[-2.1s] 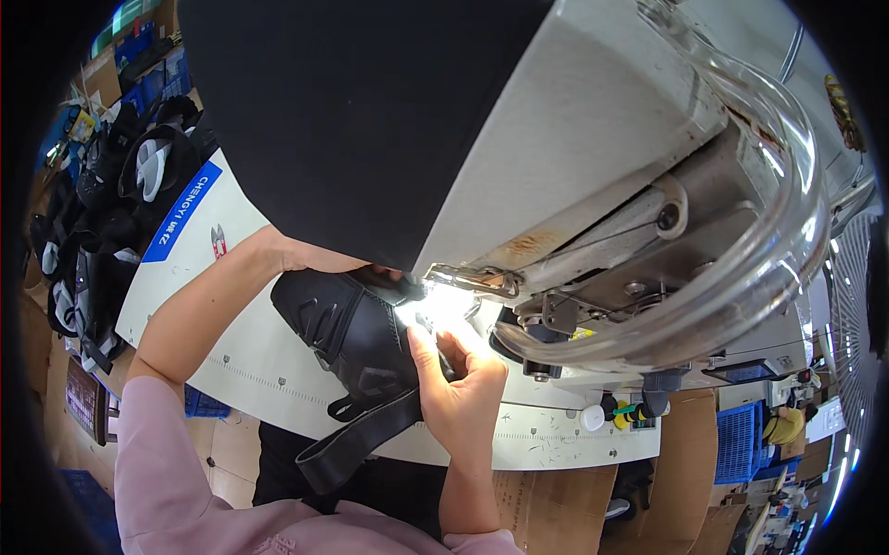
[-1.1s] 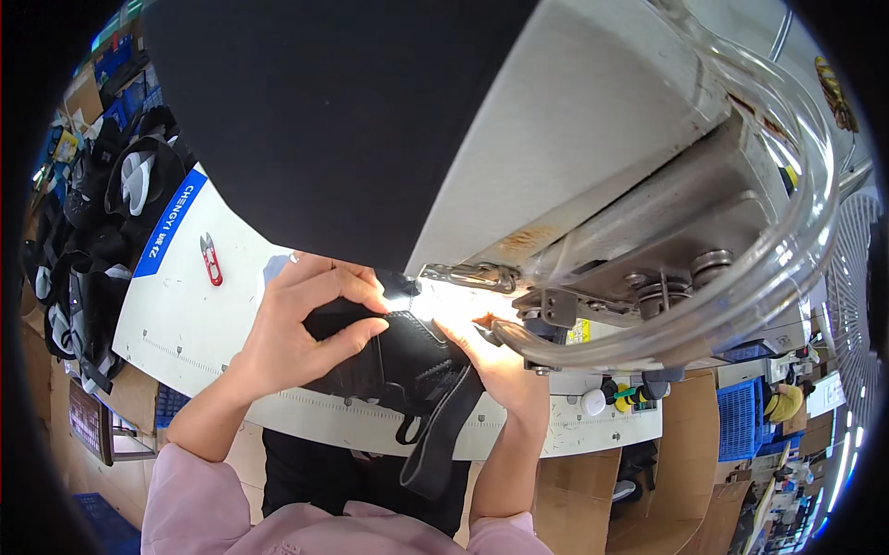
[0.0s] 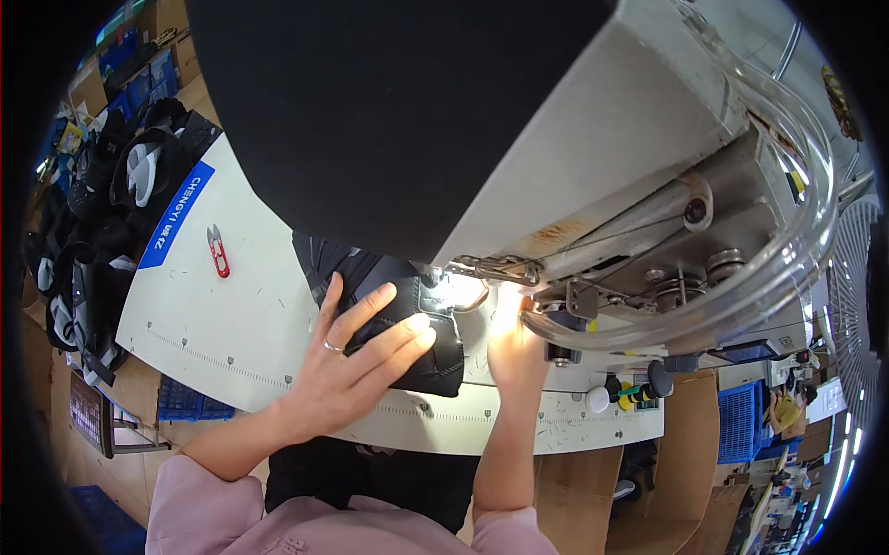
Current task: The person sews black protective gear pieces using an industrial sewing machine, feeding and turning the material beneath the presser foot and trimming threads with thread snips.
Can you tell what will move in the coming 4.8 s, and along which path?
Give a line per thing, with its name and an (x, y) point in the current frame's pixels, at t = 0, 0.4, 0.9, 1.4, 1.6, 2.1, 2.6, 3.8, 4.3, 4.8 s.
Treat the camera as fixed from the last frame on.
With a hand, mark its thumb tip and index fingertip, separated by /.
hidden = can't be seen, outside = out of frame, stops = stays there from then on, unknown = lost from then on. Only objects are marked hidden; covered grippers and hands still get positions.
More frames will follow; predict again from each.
black padded gear piece with strap: (382, 308) (392, 325) (383, 324) (385, 325) (390, 328) (379, 295) (401, 327) (385, 284) (393, 313) (386, 301)
left hand: (391, 367)/(418, 341) (361, 351)/(402, 334) (351, 330)/(392, 311) (348, 328)/(390, 305) (357, 348)/(407, 309) (399, 377)/(425, 326) (371, 345)/(407, 301) (344, 277)/(399, 259) (353, 312)/(402, 278) (345, 305)/(399, 275)
right hand: (507, 294)/(500, 296) (481, 292)/(476, 276) (479, 281)/(487, 282) (476, 279)/(489, 272) (471, 286)/(472, 276) (454, 309)/(457, 305) (459, 302)/(465, 293) (462, 289)/(470, 282) (439, 297)/(444, 288) (449, 301)/(462, 286)

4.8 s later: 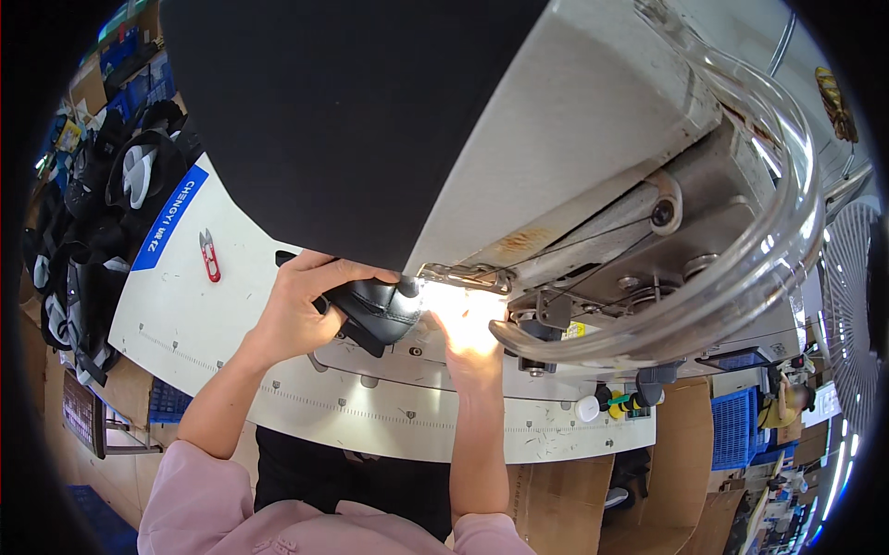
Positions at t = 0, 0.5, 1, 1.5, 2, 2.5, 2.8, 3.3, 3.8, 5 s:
black padded gear piece with strap: (372, 308) (372, 301) (372, 300) (372, 320) (369, 323) (366, 313) (368, 316) (368, 302) (367, 294) (256, 274)
left hand: (331, 312)/(384, 282) (335, 302)/(363, 271) (339, 303)/(365, 268) (328, 323)/(373, 286) (328, 322)/(381, 291) (330, 312)/(388, 282) (329, 315)/(386, 283) (330, 301)/(372, 274) (337, 292)/(369, 263) (192, 286)/(184, 245)
right hand: (436, 309)/(448, 294) (440, 305)/(444, 299) (450, 306)/(454, 299) (447, 314)/(449, 318) (474, 319)/(472, 325) (438, 321)/(443, 318) (444, 323)/(452, 313) (452, 327)/(458, 328) (448, 319)/(446, 308) (421, 351)/(421, 348)

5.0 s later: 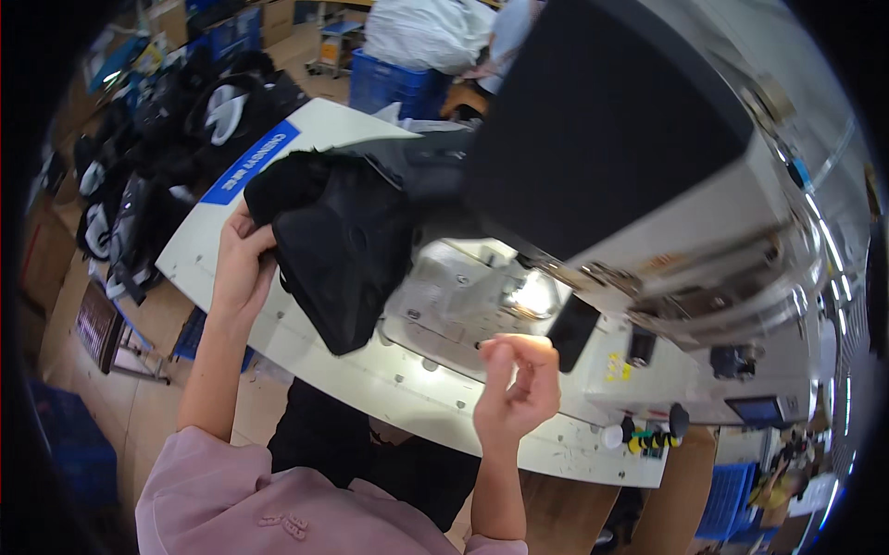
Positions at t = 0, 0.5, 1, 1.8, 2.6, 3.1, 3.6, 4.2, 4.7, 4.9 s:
black padded gear piece with strap: (354, 236) (328, 295) (320, 300) (330, 292) (454, 368) (449, 359) (444, 356) (446, 347) stops
left hand: (284, 229)/(284, 188) (244, 307)/(244, 263) (242, 285)/(245, 258) (243, 250)/(254, 243) (495, 255)/(491, 254) (472, 253)/(479, 249) (480, 246)/(489, 240) (484, 228)/(491, 220) (490, 230)/(496, 220) (493, 227)/(501, 218)
right hand: (508, 342)/(510, 339) (389, 263)/(384, 226) (378, 248)/(379, 244) (341, 379)/(352, 342) (502, 355)/(501, 366) (492, 350)/(494, 352) (486, 349)/(492, 349) (500, 335)/(504, 331) (509, 328)/(515, 321) (509, 331)/(513, 326)

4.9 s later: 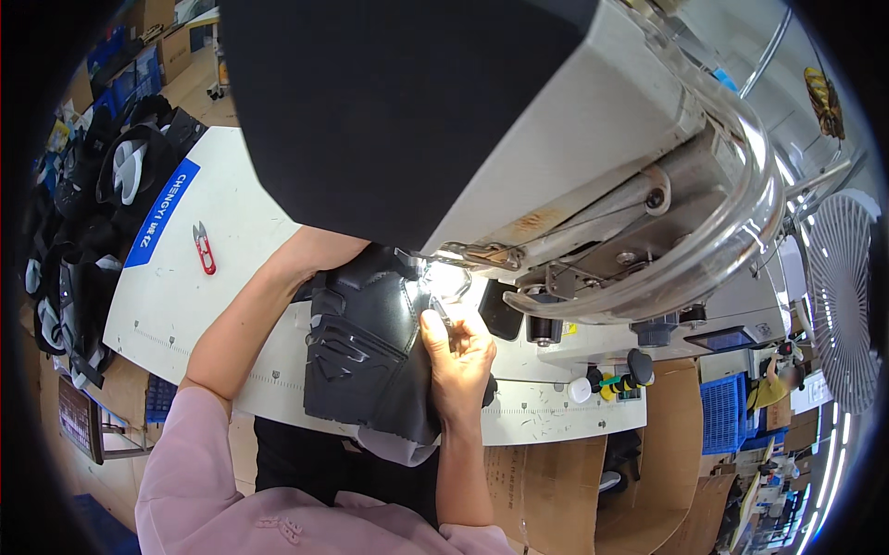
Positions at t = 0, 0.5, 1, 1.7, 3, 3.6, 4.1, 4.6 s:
black padded gear piece with strap: (372, 347) (375, 340) (368, 391) (412, 440) (462, 420) (451, 438) (482, 437) (602, 478)
red thread snips: (204, 248) (204, 248) (197, 277) (323, 355) (331, 433) (373, 359) (415, 428) (298, 339)
left hand: (386, 216)/(393, 203) (353, 214)/(358, 191) (193, 296)/(194, 274) (329, 366)/(348, 337) (322, 436)/(353, 422) (370, 359)/(389, 346) (396, 409)/(429, 394) (311, 324)/(323, 303)
right hand: (427, 319)/(432, 312) (446, 308)/(448, 327) (399, 377)/(416, 383) (417, 425)/(440, 418) (419, 479)/(419, 477) (438, 518)/(436, 509) (531, 445)/(557, 429) (682, 512)/(697, 505)

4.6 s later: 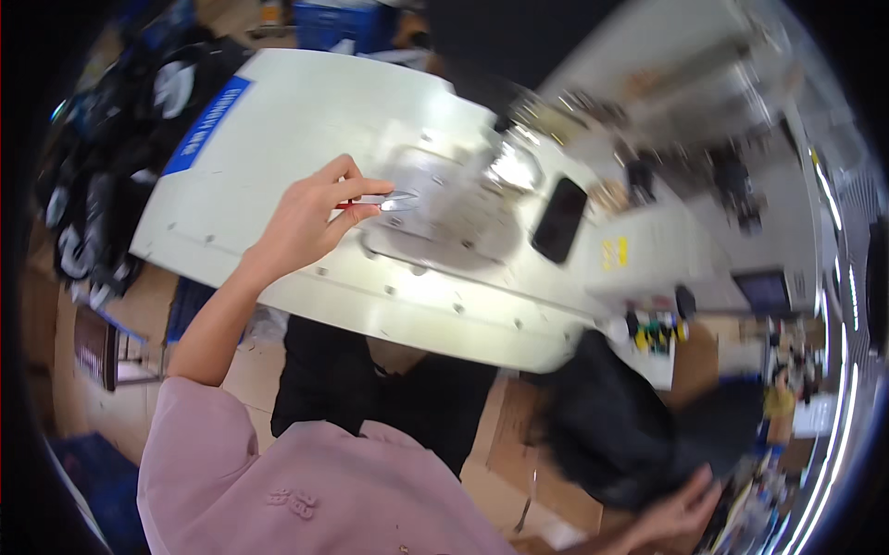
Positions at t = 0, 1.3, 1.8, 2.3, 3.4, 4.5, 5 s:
red thread snips: (372, 201) (248, 161) stops
black padded gear piece with strap: hidden (114, 120) (325, 174) (350, 144) (377, 253) (410, 249) (412, 251)
left hand: (371, 213)/(387, 192) (70, 157)/(76, 145) (242, 194)/(257, 132) (273, 155)/(279, 134) (322, 316)/(306, 238) (453, 144)/(464, 121) (447, 152)/(454, 130)
right hand: (705, 470)/(717, 468) (355, 284)/(354, 231) (415, 205)/(430, 154) (416, 291)/(390, 266) (340, 339)/(374, 264) (465, 225)/(476, 233) (469, 225)/(480, 230)

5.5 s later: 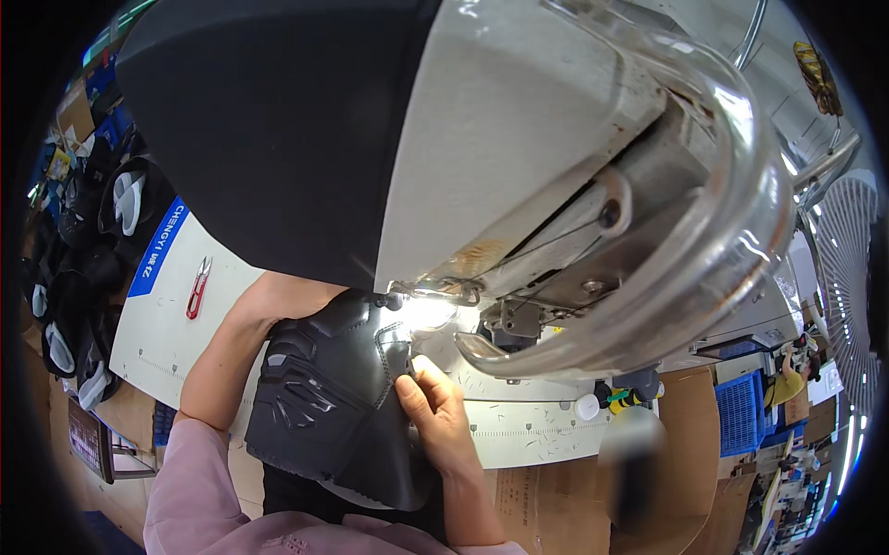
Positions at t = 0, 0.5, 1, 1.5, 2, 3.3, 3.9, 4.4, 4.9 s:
black padded gear piece with strap: (340, 395) (353, 393) (381, 388) (384, 381) (356, 372) (342, 358) (378, 371) (383, 367) (368, 364)
left hand: (357, 273)/(363, 261) (346, 257)/(357, 246) (350, 269)/(356, 255) (300, 288)/(301, 267) (335, 452)/(293, 366) (303, 342)/(280, 293) (360, 419)/(332, 394) (399, 428)/(365, 409) (348, 388)/(322, 360)
right hand: (399, 374)/(391, 381) (402, 369)/(399, 360) (432, 364)/(438, 351) (442, 347)/(449, 363) (406, 350)/(416, 363) (387, 374)/(414, 339) (439, 364)/(445, 349) (452, 351)/(452, 325) (426, 361)/(435, 343)

